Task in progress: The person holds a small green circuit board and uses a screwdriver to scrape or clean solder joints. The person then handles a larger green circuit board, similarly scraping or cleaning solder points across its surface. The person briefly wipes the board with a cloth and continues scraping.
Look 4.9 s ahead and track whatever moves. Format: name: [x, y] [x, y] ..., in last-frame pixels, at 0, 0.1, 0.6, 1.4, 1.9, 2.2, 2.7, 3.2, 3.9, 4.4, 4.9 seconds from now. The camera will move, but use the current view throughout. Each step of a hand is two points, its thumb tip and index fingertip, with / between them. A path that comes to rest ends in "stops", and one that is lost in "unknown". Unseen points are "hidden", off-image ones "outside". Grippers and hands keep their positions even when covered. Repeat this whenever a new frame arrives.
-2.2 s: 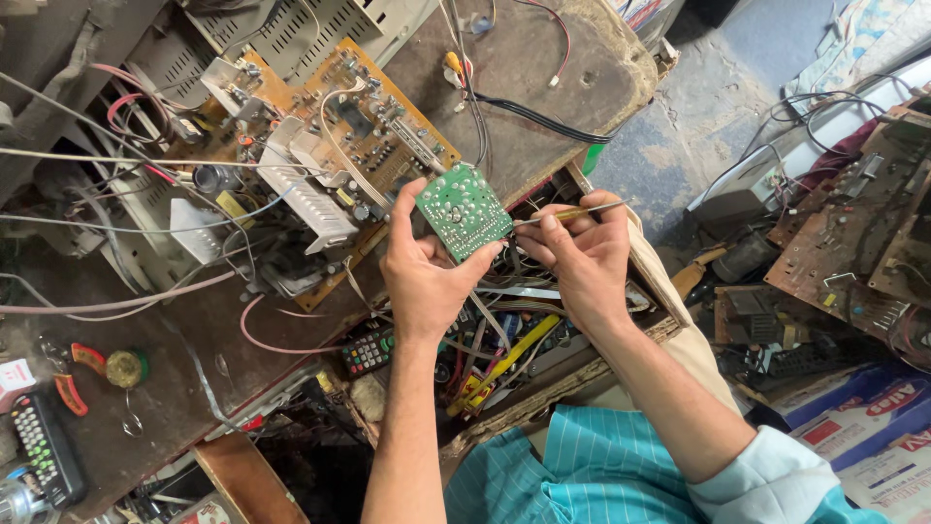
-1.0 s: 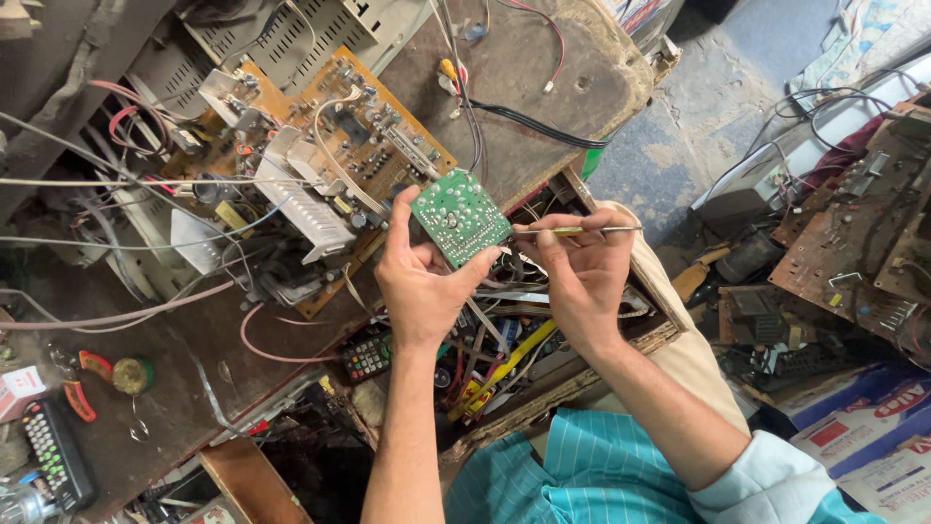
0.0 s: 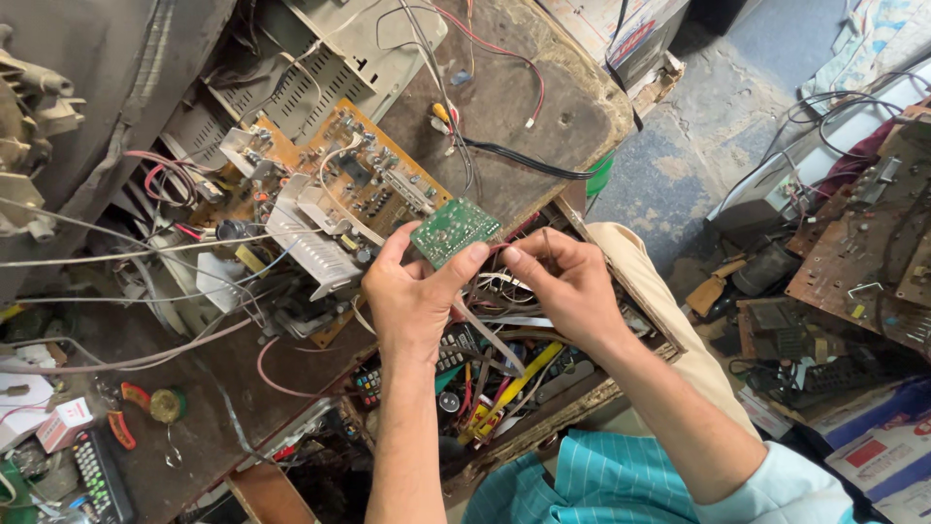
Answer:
small green circuit board: [455, 231] [455, 227] [458, 232] [419, 219] [412, 221] [411, 223] [408, 224] [404, 219] stops
thin metal screwdriver: [527, 253] [533, 257] [564, 275] [504, 276] [491, 282] [491, 285] [488, 285] [478, 275] [473, 280] stops
left hand: [475, 251]/[442, 227] [475, 243]/[439, 221] [488, 263]/[415, 201] [448, 246]/[385, 184] [442, 250]/[380, 187] [439, 249]/[379, 188] [436, 251]/[376, 188] [434, 244]/[374, 185] [429, 246]/[370, 187] [428, 248]/[360, 185] [428, 253]/[367, 172]
right hand: [509, 258]/[506, 264] [511, 253]/[506, 266] [593, 233]/[551, 256] [485, 268]/[488, 256] [481, 278]/[479, 266] [477, 280]/[480, 270] [473, 277]/[477, 269] [463, 268]/[468, 261] [460, 272]/[465, 267] [455, 271]/[460, 264] [455, 272]/[459, 263]

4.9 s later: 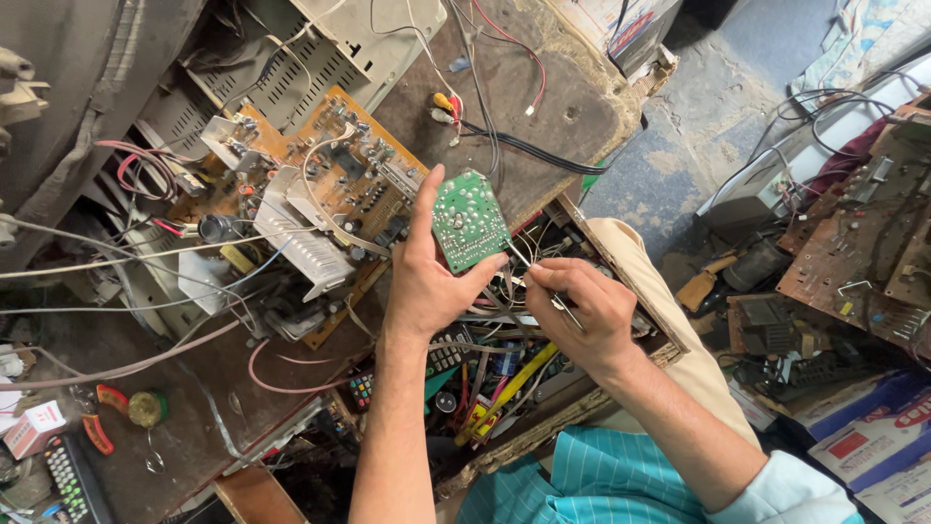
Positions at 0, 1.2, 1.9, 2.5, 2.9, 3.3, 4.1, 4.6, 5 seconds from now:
left hand: [500, 258]/[435, 165] [498, 254]/[442, 180] [496, 254]/[439, 179] [500, 255]/[444, 180] [496, 257]/[439, 182] stops

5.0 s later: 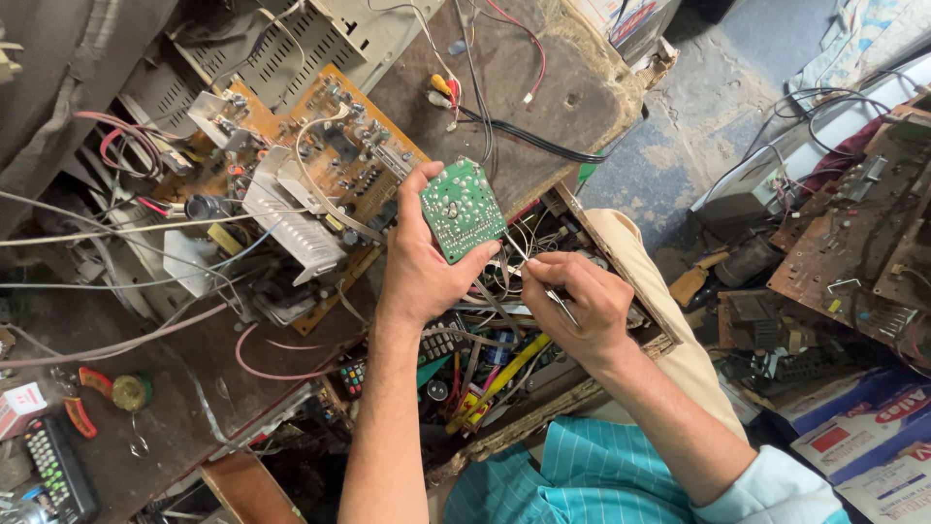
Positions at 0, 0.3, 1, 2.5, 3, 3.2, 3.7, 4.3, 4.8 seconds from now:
small green circuit board: [463, 210] [463, 210] [464, 209] [473, 233] [483, 234] [478, 225] [455, 222] [438, 221] [425, 344]
thin metal screwdriver: [543, 279] [545, 280] [548, 276] [569, 291] [589, 251] [586, 248] [556, 230] [517, 226] hidden
left hand: [495, 243]/[439, 164] [495, 243]/[440, 164] [494, 243]/[439, 163] [501, 268]/[436, 186] [509, 265]/[449, 189] [506, 265]/[441, 172] [488, 259]/[406, 164] [472, 255]/[395, 170] [459, 381]/[389, 309]
right hand: [527, 272]/[537, 268] [530, 268]/[538, 263] [534, 265]/[544, 263] [551, 283]/[561, 272] [576, 253]/[579, 241] [571, 250]/[574, 238] [546, 237]/[545, 220] [490, 232]/[490, 217] [550, 491]/[560, 411]

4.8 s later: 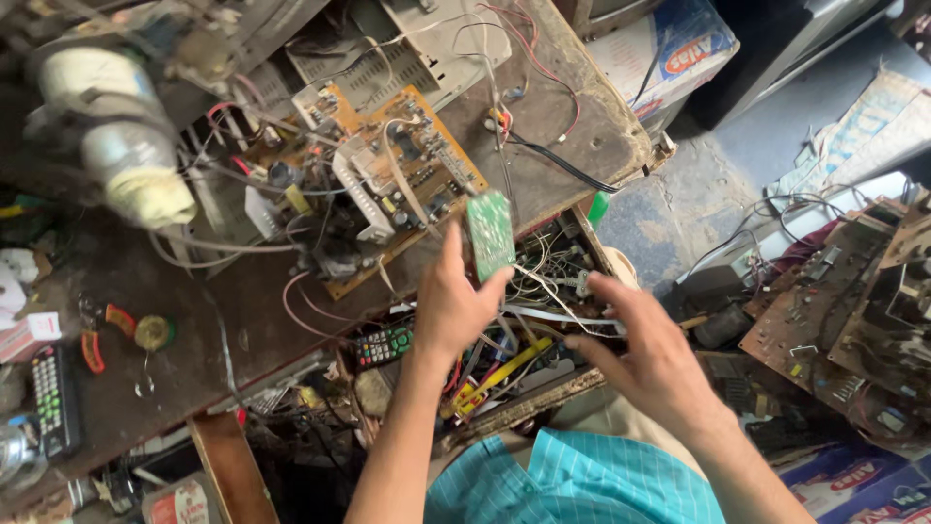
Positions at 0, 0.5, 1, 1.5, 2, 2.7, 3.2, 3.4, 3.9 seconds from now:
small green circuit board: [490, 236] [520, 408] [527, 341] [528, 342] [527, 337] [528, 346] [531, 351] [537, 351] [547, 353]
left hand: [509, 270]/[470, 205] [504, 491]/[477, 407] [528, 495]/[529, 427] [516, 468]/[484, 455] [497, 422]/[475, 388] [513, 469]/[483, 432] [495, 435]/[481, 426] [487, 431]/[480, 425] [495, 400]/[485, 404]
right hand: [569, 349]/[588, 276] [520, 451]/[520, 360] [517, 405]/[524, 269] [523, 421]/[524, 267] [529, 418]/[519, 259] [532, 426]/[506, 276] [539, 397]/[522, 275] [543, 397]/[525, 276] [558, 381]/[529, 272]

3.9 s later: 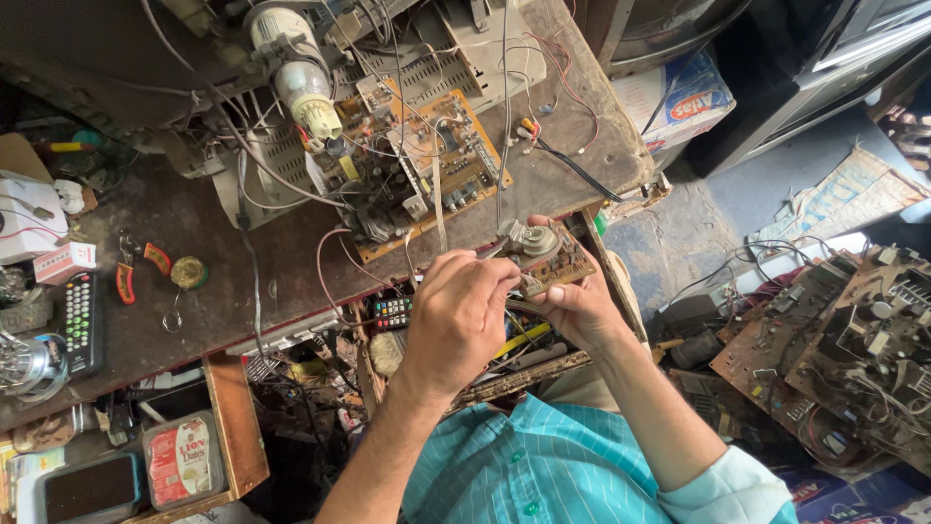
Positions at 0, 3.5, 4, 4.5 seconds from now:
small green circuit board: [550, 262] [258, 140] [267, 150] [289, 147]
right hand: [553, 290]/[539, 221] [214, 92]/[228, 55] [238, 97]/[242, 54] [259, 93]/[260, 54]

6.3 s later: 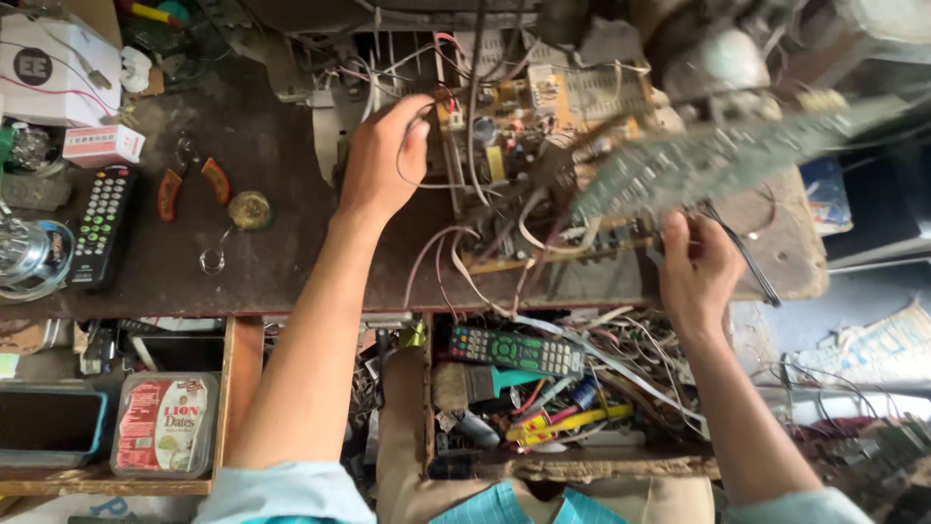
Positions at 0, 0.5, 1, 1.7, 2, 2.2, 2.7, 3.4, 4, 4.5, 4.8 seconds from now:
large green and tan circuit board: [538, 167] [559, 166] [545, 179] [557, 165] [543, 162] [554, 222] [584, 451] [575, 431] [552, 367] [537, 359] [531, 368]
wooden drawer of tools and wires: [575, 393] [575, 393] [575, 393] [575, 393] [575, 393] [575, 393] [575, 393] [575, 393] [575, 393] [597, 428] [601, 467]
left hand: [419, 131]/[424, 102] [488, 116]/[445, 100] [475, 128]/[424, 115] [411, 190]/[394, 118] [451, 227]/[417, 162] [441, 268]/[406, 198] [430, 443]/[428, 389] [467, 432]/[455, 410] [517, 329]/[506, 285] [522, 328]/[521, 276] [523, 345]/[525, 291]
right hand: [674, 219]/[678, 222] [658, 251]/[661, 240] [652, 249]/[658, 234] [682, 206]/[668, 200] [668, 175]/[657, 182] [710, 233]/[679, 238] [730, 499]/[733, 462] [690, 415]/[688, 389] [656, 356]/[653, 323] outside/[642, 496] outside

